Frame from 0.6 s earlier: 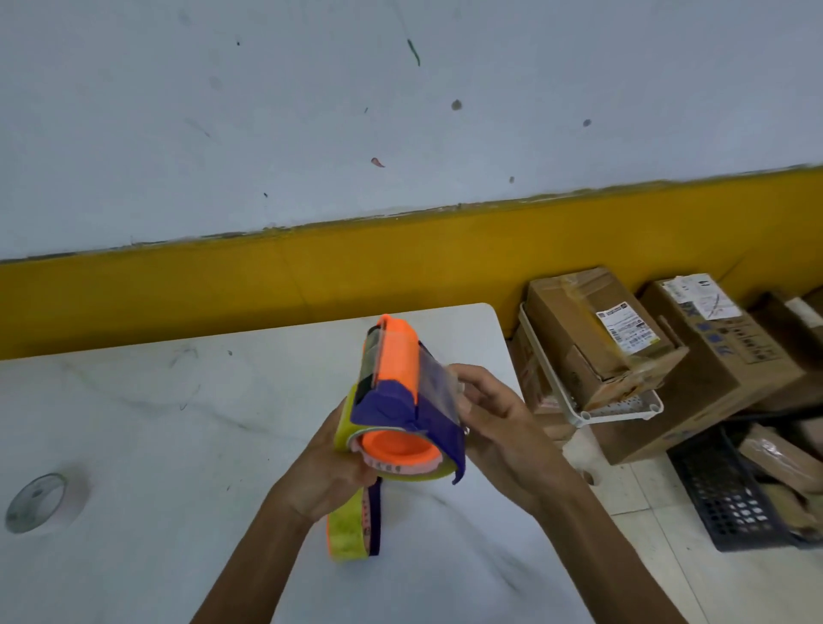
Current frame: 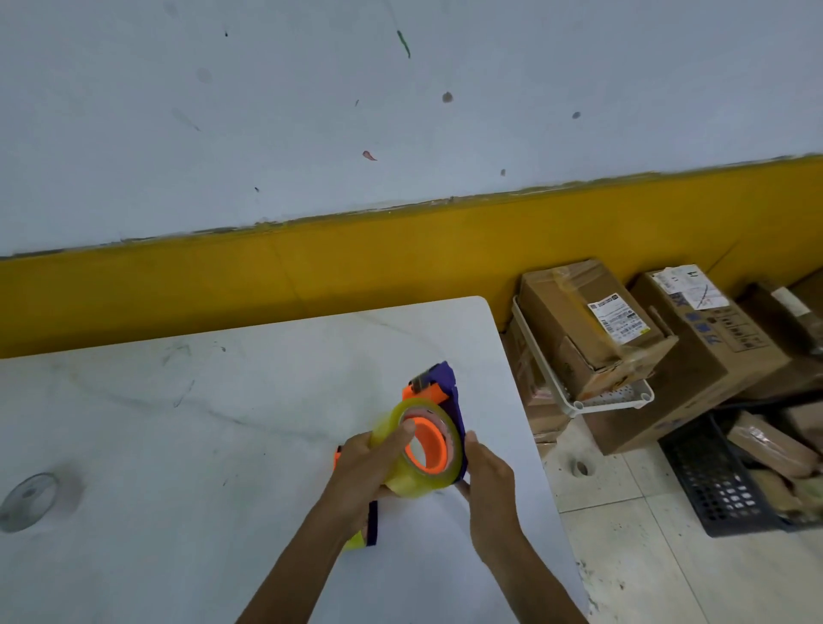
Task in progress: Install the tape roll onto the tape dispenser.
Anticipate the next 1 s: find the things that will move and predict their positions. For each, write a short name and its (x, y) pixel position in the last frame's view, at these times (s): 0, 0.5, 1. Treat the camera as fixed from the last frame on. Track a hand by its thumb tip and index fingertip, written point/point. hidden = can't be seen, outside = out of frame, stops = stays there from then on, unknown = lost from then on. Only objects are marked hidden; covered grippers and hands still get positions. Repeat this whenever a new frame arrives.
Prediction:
purple and orange tape dispenser with yellow tape roll: (422, 435) (430, 485) (429, 490)
left hand: (415, 423)/(420, 442) (456, 451)/(425, 487) (453, 481)/(422, 495)
right hand: (469, 436)/(448, 450) (440, 511)/(432, 509) (467, 503)/(446, 545)

